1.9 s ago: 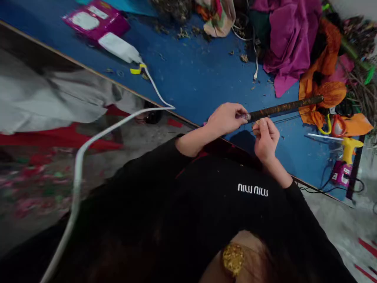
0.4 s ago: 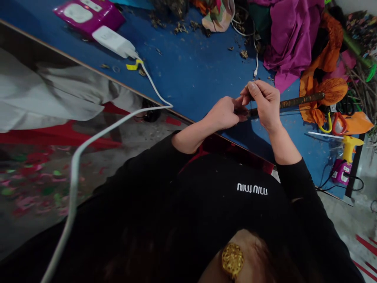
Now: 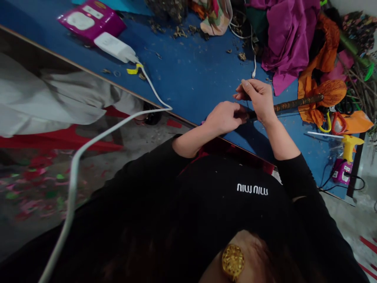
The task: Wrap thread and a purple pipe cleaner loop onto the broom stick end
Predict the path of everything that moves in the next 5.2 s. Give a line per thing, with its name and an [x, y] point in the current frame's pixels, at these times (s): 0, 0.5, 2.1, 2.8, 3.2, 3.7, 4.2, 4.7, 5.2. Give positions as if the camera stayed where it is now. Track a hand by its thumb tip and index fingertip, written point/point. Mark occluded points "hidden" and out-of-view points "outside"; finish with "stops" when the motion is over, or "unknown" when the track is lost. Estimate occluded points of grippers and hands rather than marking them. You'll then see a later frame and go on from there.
broom stick with orange head and purple loop: [286, 105] [287, 110] [303, 84] [308, 78] [295, 92] [288, 107] [289, 107] [283, 103] [285, 108]
thin black thread: [248, 106] [246, 112] [268, 110] [249, 121] [250, 126] [251, 126] [252, 111] [256, 125] [258, 135]
left hand: [244, 119]/[247, 118] [241, 125]/[243, 111] [217, 123]/[222, 112] [241, 117]/[244, 110] [242, 122]/[246, 112] [241, 123]/[244, 119] [242, 124]/[244, 118] [245, 120]/[245, 121] [243, 124]/[245, 122]
right hand: [238, 72]/[238, 91] [232, 85]/[236, 99] [312, 87]/[317, 79] [261, 125]/[250, 130] [255, 128]/[248, 139] [262, 114]/[254, 125] [251, 76]/[253, 95] [266, 118]/[264, 132] [266, 115]/[262, 128]

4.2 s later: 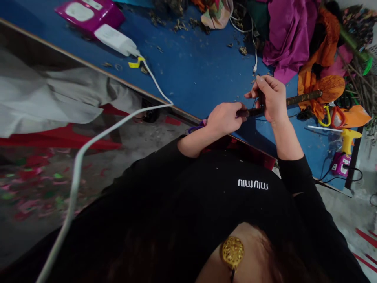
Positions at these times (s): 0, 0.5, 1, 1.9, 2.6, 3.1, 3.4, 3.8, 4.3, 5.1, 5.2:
broom stick with orange head and purple loop: [290, 101] [284, 98] [286, 102] [286, 104] [288, 100] [295, 99] [290, 102] [287, 105] [287, 109] [281, 94] [284, 92]
thin black thread: [254, 105] [259, 118] [261, 127] [247, 108] [250, 113] [255, 111] [254, 106] [251, 104] [246, 107] [283, 106] [284, 104]
left hand: [243, 118]/[246, 112] [246, 115]/[247, 115] [245, 118]/[246, 117] [244, 119]/[242, 117] [244, 118]/[242, 119] [245, 117]/[247, 116] [244, 118]/[246, 117] [242, 118]/[245, 115] [241, 123]/[245, 115] [222, 113]/[226, 106] [220, 115]/[224, 109]
right hand: [254, 69]/[255, 89] [269, 111]/[266, 125] [269, 108]/[264, 121] [245, 75]/[247, 97] [252, 86]/[250, 104] [266, 90]/[263, 107] [257, 75]/[258, 95] [235, 71]/[244, 90] [233, 87]/[241, 96] [376, 78]/[375, 91] outside

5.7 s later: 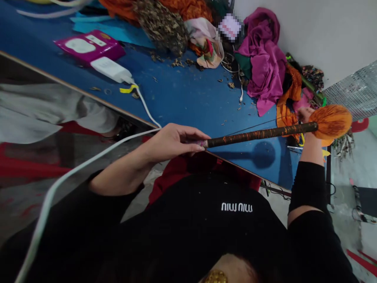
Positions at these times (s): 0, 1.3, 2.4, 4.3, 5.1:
broom stick with orange head and purple loop: [268, 133] [274, 121] [268, 126] [279, 112] [274, 104]
thin black thread: [256, 125] [268, 138] [246, 140] [256, 131] [252, 131]
left hand: [204, 149]/[209, 142] [233, 136]/[234, 125] [229, 137]/[231, 130] [219, 139]/[222, 132] [230, 133]/[232, 126]
right hand: [299, 106]/[292, 104] [246, 140]/[240, 151] [228, 102]/[231, 115] [276, 117]/[274, 119] [240, 145]/[242, 151]

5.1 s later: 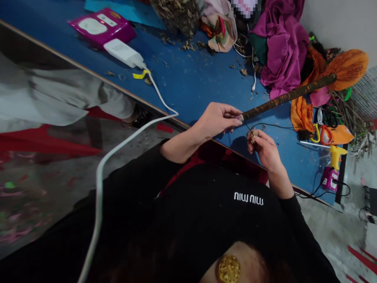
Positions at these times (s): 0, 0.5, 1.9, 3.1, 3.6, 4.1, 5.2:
broom stick with orange head and purple loop: [292, 95] [284, 109] [281, 122] [272, 115] [272, 127] [314, 88] [347, 89]
thin black thread: [265, 124] [278, 127] [247, 124] [271, 124] [267, 132] [259, 146] [269, 149]
orange patterned cloth strip: [306, 83] [306, 83] [306, 83] [306, 83] [306, 83] [306, 83] [263, 119]
left hand: [241, 125]/[243, 117] [243, 129]/[244, 123] [239, 135]/[241, 128] [226, 130]/[229, 121] [214, 140]/[218, 131] [241, 128]/[246, 116] [249, 146]/[253, 122]
right hand: [251, 138]/[253, 145] [254, 125]/[251, 137] [235, 97]/[241, 108] [310, 122]/[314, 125] unknown

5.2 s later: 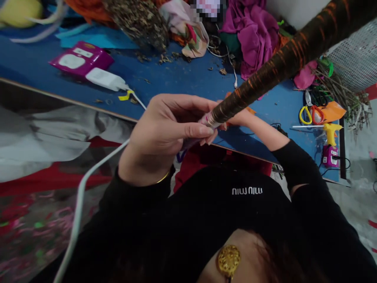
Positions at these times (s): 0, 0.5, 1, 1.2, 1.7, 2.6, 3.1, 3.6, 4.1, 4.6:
broom stick with orange head and purple loop: [295, 57] [271, 48] [289, 35] [306, 44] [308, 65] [274, 108] [276, 105] [280, 104] [273, 107] [273, 108]
thin black thread: [244, 132] [234, 125] [238, 125] [250, 126] [257, 112] [243, 131] [241, 116] [252, 127] [241, 114] [254, 128]
orange patterned cloth strip: [250, 111] [250, 116] [227, 78] [241, 85] stops
left hand: [223, 133]/[223, 110] [208, 125]/[209, 105] [220, 117]/[219, 98] [238, 112]/[238, 99] [246, 114]/[248, 104] [237, 127]/[240, 121] [234, 126]/[237, 120] [234, 127]/[237, 121] [234, 127]/[236, 121] [234, 128]/[236, 117]
right hand: [218, 113]/[216, 116] [266, 117]/[263, 118] [237, 81]/[232, 76] [247, 95]/[242, 91] [274, 121]/[262, 130] [252, 121]/[247, 134] [242, 100]/[242, 112] [250, 97]/[247, 112] [242, 91]/[242, 107] [233, 101]/[238, 114]

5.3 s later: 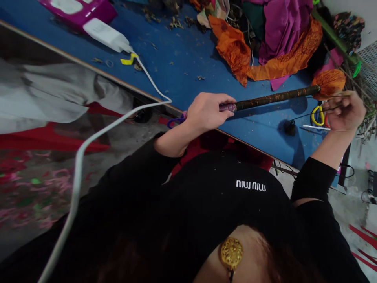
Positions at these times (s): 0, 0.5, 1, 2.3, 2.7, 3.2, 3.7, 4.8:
broom stick with orange head and purple loop: [278, 97] [276, 114] [301, 85] [282, 106] [283, 106] [282, 105] [284, 105] [287, 107]
thin black thread: [283, 102] [276, 102] hidden [283, 113] [281, 111] [283, 112] [288, 111] [304, 114]
left hand: [231, 113]/[235, 104] [217, 123]/[223, 116] [221, 114]/[225, 105] [242, 121]/[244, 109] [241, 120]/[244, 116] [241, 120]/[245, 115] [240, 121]/[242, 116] [240, 124]/[245, 116]
right hand: [348, 85]/[343, 104] [347, 76]/[339, 90] unknown

